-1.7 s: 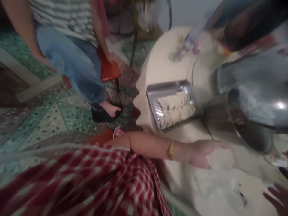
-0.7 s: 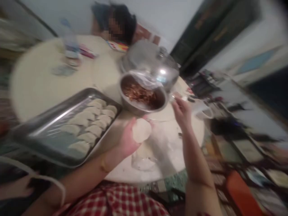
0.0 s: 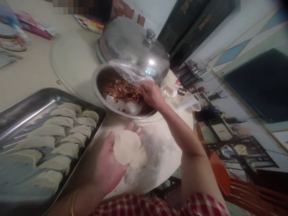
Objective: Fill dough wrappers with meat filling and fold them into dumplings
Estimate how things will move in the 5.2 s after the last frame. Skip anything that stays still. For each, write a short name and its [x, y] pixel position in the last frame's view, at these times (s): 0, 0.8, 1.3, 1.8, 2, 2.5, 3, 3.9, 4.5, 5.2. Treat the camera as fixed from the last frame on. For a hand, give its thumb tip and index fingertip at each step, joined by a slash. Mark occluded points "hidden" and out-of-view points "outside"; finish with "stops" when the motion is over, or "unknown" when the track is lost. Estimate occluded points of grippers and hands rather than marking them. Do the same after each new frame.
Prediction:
round dough wrapper: [127, 147] [127, 150] [126, 151] [126, 151] [125, 150] [126, 150] [123, 143] [123, 139] [125, 139] [123, 137]
long metal spoon: [138, 89] [128, 88] [122, 85] [128, 85] [125, 89] [130, 95] [133, 89] [138, 161] [147, 142] [152, 147]
left hand: [116, 131]/[129, 127] [117, 133]/[130, 130] [116, 135]/[129, 130] [116, 134]/[129, 131] [116, 134]/[129, 131] [118, 135]/[131, 129] [112, 131]/[126, 124] [110, 126]/[126, 124] [110, 126]/[129, 122] [107, 125]/[127, 120]
right hand: [137, 84]/[135, 90] [127, 84]/[131, 94] [122, 84]/[122, 91] [129, 85]/[127, 90] [125, 87]/[126, 93] [134, 86]/[132, 94] [145, 82]/[142, 85] [148, 178]/[139, 176] [171, 146]/[160, 142] [186, 164]/[172, 158]

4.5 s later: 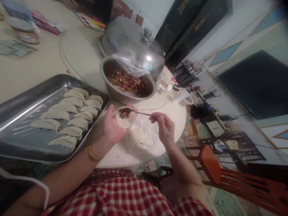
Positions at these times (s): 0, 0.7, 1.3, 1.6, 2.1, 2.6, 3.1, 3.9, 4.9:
long metal spoon: [143, 113] [146, 115] [148, 113] [143, 117] [142, 116] [141, 116] [142, 115] [144, 120] [142, 117]
right hand: [160, 114]/[153, 115] [170, 124]/[160, 122] [170, 124]/[162, 122] [163, 124]/[155, 125] [161, 122]/[152, 122] [160, 122]/[152, 122] [160, 120]/[153, 119] [166, 127]/[158, 127] [161, 123]/[153, 124]

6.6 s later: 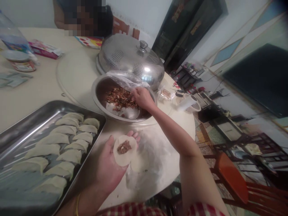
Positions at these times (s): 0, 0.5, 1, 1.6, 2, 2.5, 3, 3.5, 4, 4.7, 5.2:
round dough wrapper: [125, 150] [123, 147] [123, 145] [123, 145] [123, 145] [124, 143] [124, 145] [125, 146] [126, 146] [127, 150] [130, 151]
long metal spoon: [132, 98] [130, 95] [143, 145] [145, 153] [146, 153] [144, 160] [153, 145] [147, 152] [150, 145] [141, 93] hidden
left hand: [115, 139]/[130, 133] [112, 136]/[128, 129] [110, 134]/[123, 128] [110, 135]/[129, 128] [109, 134]/[128, 127] [109, 132]/[128, 128] [111, 133]/[129, 128] [111, 134]/[130, 130] [112, 133]/[130, 128] [119, 137]/[132, 131] [122, 138]/[137, 135]
right hand: [133, 90]/[130, 97] [144, 87]/[142, 90] [174, 138]/[164, 139] [178, 161]/[164, 157] [182, 163]/[168, 158] [171, 157]/[160, 159] [180, 136]/[172, 138] [179, 160]/[166, 158] [186, 151]/[172, 149] [142, 87]/[141, 93] [194, 112]/[183, 108]

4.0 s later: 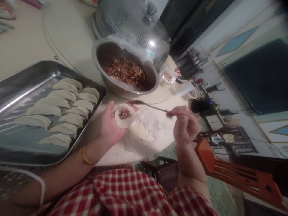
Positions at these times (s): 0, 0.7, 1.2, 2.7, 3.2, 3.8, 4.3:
round dough wrapper: [125, 116] [125, 120] [129, 121] [142, 141] [139, 136] [140, 134] [143, 134]
long metal spoon: [152, 107] [144, 67] hidden [148, 69] stops
left hand: [112, 103]/[130, 101] [119, 107]/[131, 105] [122, 108]/[135, 108] [136, 122]/[148, 122] [132, 118]/[148, 119] [135, 118]/[147, 118] [138, 119]/[150, 119]
right hand: [182, 116]/[170, 115] [145, 62]/[143, 68] [192, 92]/[182, 89] [151, 152]/[149, 132] [151, 170]/[150, 146] [178, 130]/[170, 122] [178, 127]/[169, 122]

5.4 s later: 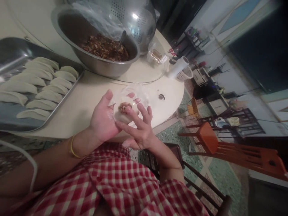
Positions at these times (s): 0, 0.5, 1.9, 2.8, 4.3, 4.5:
round dough wrapper: [125, 110] [128, 108] [124, 111] [123, 106] [119, 104] [123, 107]
left hand: [113, 92]/[134, 94] [113, 90]/[133, 93] [116, 91]/[138, 94] [106, 86]/[128, 89] [99, 82]/[123, 83] [107, 86]/[129, 89]
right hand: [114, 147]/[112, 122] [163, 106]/[159, 100] [112, 126]/[116, 104] [116, 140]/[118, 116] [132, 128]/[120, 119] [130, 128]/[129, 117]

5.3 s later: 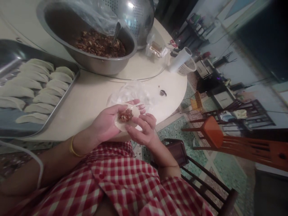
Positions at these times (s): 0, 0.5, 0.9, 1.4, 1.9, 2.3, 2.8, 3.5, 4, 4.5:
round dough wrapper: [126, 117] [126, 121] [130, 123] [134, 119] [128, 118] [132, 122] [126, 121] [119, 117] [119, 120] [121, 122]
left hand: [130, 109]/[138, 100] [138, 118]/[143, 113] [137, 113]/[145, 112] [135, 112]/[140, 109] [132, 105]/[136, 100] [136, 120]/[140, 107] [120, 122]/[120, 116] [120, 123]/[121, 124] [116, 129]/[114, 128] unknown
right hand: [126, 128]/[124, 130] [128, 127]/[126, 129] [133, 123]/[132, 123] [130, 120]/[141, 101] [154, 108]/[145, 100] [145, 106]/[134, 102] [138, 109]/[128, 105] [128, 114]/[126, 110] [128, 117]/[127, 112] [126, 116]/[125, 113]

